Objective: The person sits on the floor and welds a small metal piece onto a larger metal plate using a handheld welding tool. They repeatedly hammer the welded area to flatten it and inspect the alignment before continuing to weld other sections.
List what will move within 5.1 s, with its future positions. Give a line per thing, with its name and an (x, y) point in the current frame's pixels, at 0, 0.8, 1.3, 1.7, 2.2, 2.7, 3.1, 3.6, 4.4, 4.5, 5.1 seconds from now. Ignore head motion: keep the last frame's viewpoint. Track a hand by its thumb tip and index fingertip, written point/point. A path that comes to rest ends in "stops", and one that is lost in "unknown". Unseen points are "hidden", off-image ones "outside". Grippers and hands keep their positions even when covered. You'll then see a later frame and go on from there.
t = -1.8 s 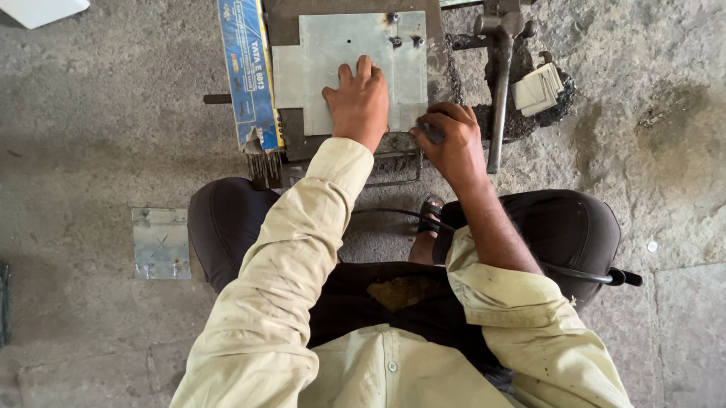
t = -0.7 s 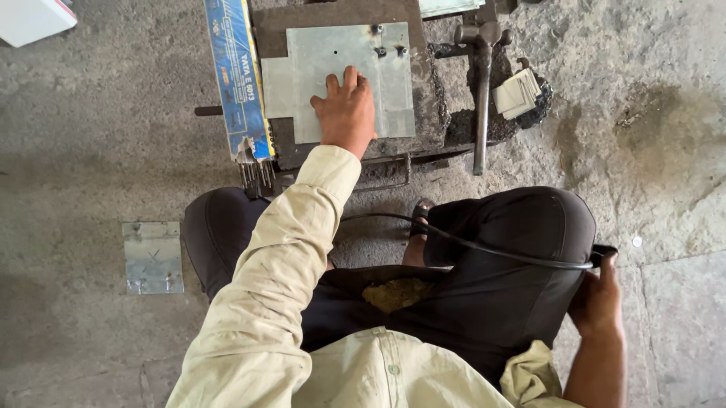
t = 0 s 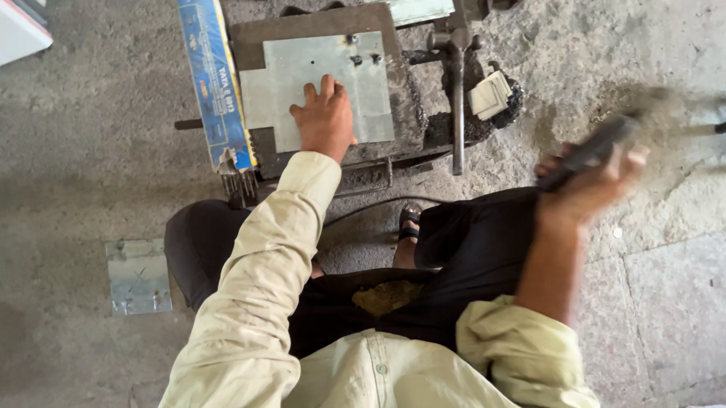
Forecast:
black welding electrode holder: (590, 151) (551, 146) (555, 142) (446, 164) (417, 164) (410, 161) (410, 160) (414, 158) (408, 160) stops
left hand: (351, 139)/(336, 91) (350, 135)/(334, 89) (349, 135)/(335, 94) (349, 138)/(335, 94) (348, 133)/(334, 92) (348, 130)/(337, 92) (345, 122)/(337, 90) (349, 134)/(338, 97) (337, 119)/(338, 91) (342, 124)/(336, 94) (334, 116)/(336, 94)
right hand: (637, 156)/(587, 136) (510, 158)/(563, 136) (512, 160)/(567, 146) (423, 199)/(461, 162) (402, 202)/(430, 161) (398, 202)/(423, 160) (396, 201)/(423, 159) (399, 199)/(428, 159) (395, 202)/(421, 161) stops

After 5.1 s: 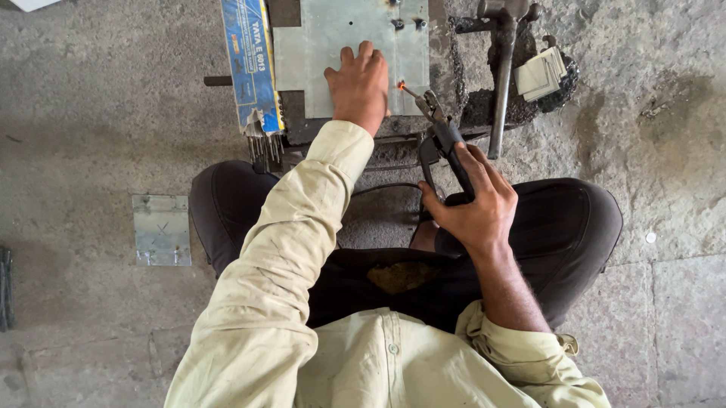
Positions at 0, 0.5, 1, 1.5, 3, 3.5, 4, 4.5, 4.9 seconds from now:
black welding electrode holder: (450, 141) (453, 139) (474, 149) (455, 140) (488, 134) (477, 136) (480, 140) (508, 131) (486, 148)
left hand: (370, 85)/(374, 60) (372, 74)/(375, 61) (370, 84)/(374, 56) (378, 89)/(380, 58) (382, 95)/(376, 64) (381, 86)/(374, 66) (376, 75)/(375, 55) (384, 109)/(373, 59) (384, 104)/(367, 45)
right hand: (427, 184)/(461, 142) (430, 181)/(466, 140) (452, 165)/(484, 136) (431, 182)/(468, 142) (456, 173)/(503, 137) (449, 175)/(491, 139) (450, 175)/(491, 141) (470, 167)/(523, 137) (454, 188)/(503, 153)

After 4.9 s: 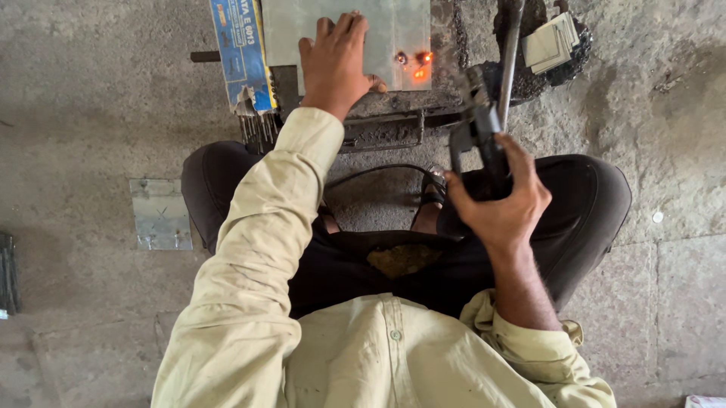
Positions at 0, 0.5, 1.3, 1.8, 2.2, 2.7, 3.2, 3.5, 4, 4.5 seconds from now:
large notched metal plate: (365, 29) (365, 29) (365, 29) (365, 29) (365, 29) (365, 29) (365, 29) (365, 29) (365, 29) (349, 9)
black welding electrode holder: (485, 128) (468, 142) (455, 147) (453, 149) (452, 149) (591, 133) (675, 218) (643, 264) (668, 261) (668, 261)
ball-peen hammer: (514, 17) (514, 17) (514, 17) (514, 17) (514, 17) (514, 17) (514, 17) (514, 17) (514, 17) outside
left hand: (380, 84)/(360, 20) (367, 91)/(359, 41) (363, 78)/(360, 12) (351, 49)/outside (356, 39)/outside (369, 74)/outside (385, 92)/(352, 16) (347, 68)/(305, 23) (334, 41)/(286, 7) (346, 52)/(270, 9)
right hand: (452, 172)/(503, 133) (439, 184)/(485, 148) (430, 189)/(474, 152) (431, 189)/(470, 151) (429, 190)/(470, 152) (556, 165)/(615, 144) (715, 244)/(685, 215) (677, 255)/(645, 243) (540, 91)/(548, 75) (520, 87)/(536, 57)

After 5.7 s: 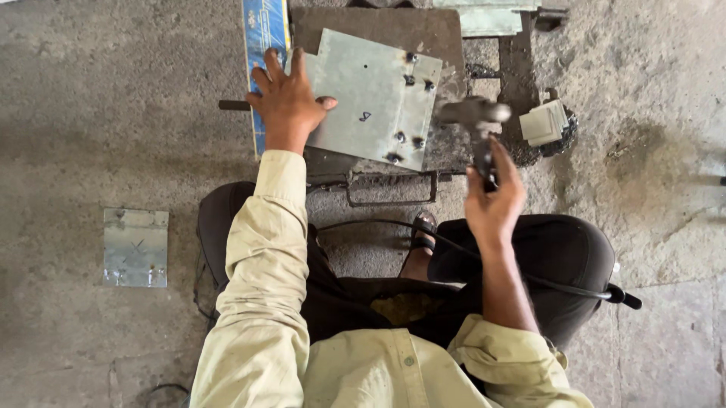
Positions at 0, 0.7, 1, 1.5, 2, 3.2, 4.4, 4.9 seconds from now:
large notched metal plate: (370, 100) (361, 125) (362, 129) (380, 104) (384, 101) (384, 97) stops
ball-peen hammer: (481, 136) (447, 154) (448, 156) (480, 130) (471, 142) (486, 141) (448, 172) (454, 164)
left hand: (332, 104)/(295, 50) (328, 104)/(282, 78) (320, 99)/(287, 97) (365, 97)/(321, 30) (370, 116)/(336, 45) (373, 110)/(332, 33) (372, 109)/(329, 31) (372, 104)/(329, 29)
right hand: (474, 171)/(492, 144) (458, 178)/(462, 142) (448, 175)/(461, 142) (481, 147)/(505, 111) (476, 157)/(494, 125) (483, 153)/(503, 124) (457, 182)/(470, 154) (461, 175)/(477, 146)

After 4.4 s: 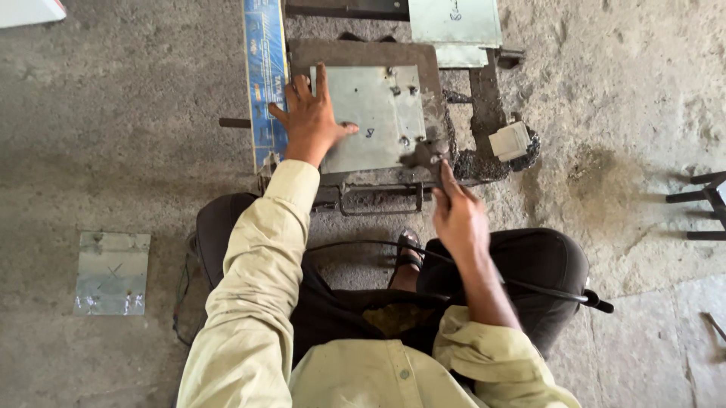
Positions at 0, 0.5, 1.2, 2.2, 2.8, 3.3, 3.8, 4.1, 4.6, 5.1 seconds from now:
ball-peen hammer: (438, 173) (445, 165) (474, 164) (473, 67) (438, 79) (435, 65) (457, 81) (465, 107) (462, 80) (438, 83)
left hand: (358, 131)/(319, 62) (359, 127)/(319, 61) (338, 119)/(301, 72) (335, 126)/(323, 79) (336, 132)/(325, 83) (338, 130)/(328, 82) (337, 120)/(324, 71) (336, 122)/(301, 71) (337, 122)/(289, 68) (317, 90)/(307, 92)
right hand: (438, 193)/(448, 168) (443, 185)/(455, 159) (466, 185)/(478, 162) (469, 94)/(482, 69) (443, 89)/(452, 64) (440, 75)/(448, 50) (454, 103)/(461, 78) (468, 126)/(470, 111) (454, 87)/(468, 67) (442, 102)/(443, 86)

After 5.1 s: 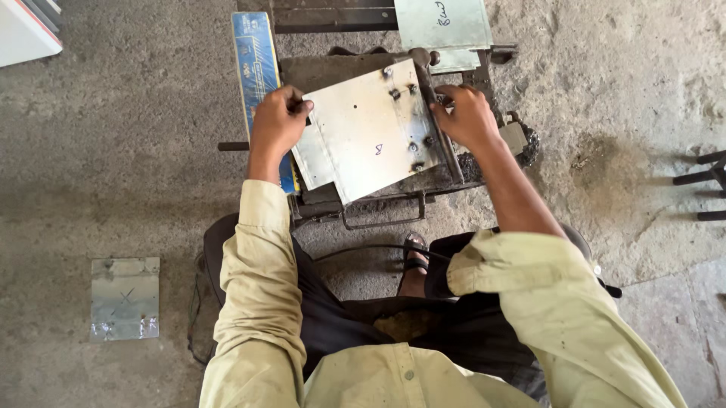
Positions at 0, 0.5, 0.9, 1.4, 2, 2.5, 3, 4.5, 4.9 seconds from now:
large notched metal plate: (366, 133) (328, 70) (327, 107) (336, 97) (347, 108) (335, 105) (333, 110) stops
small square metal piece: hidden hidden hidden hidden hidden (496, 144) (382, 165) stops
left hand: (311, 104)/(301, 107) (290, 102)/(277, 102) (303, 161)/(296, 163) (296, 147)/(278, 146) (320, 144)/(317, 133) (345, 188)/(351, 174) (329, 164)/(282, 123) (329, 153)/(287, 126) (328, 155)/(287, 127)
right hand: (435, 107)/(434, 91) (482, 190)/(481, 181) (482, 187)/(484, 178) (483, 187)/(487, 177) (487, 173)/(485, 138) (502, 141)/(501, 139) (387, 162)/(390, 150) (378, 182)/(389, 163) (376, 181)/(390, 167)

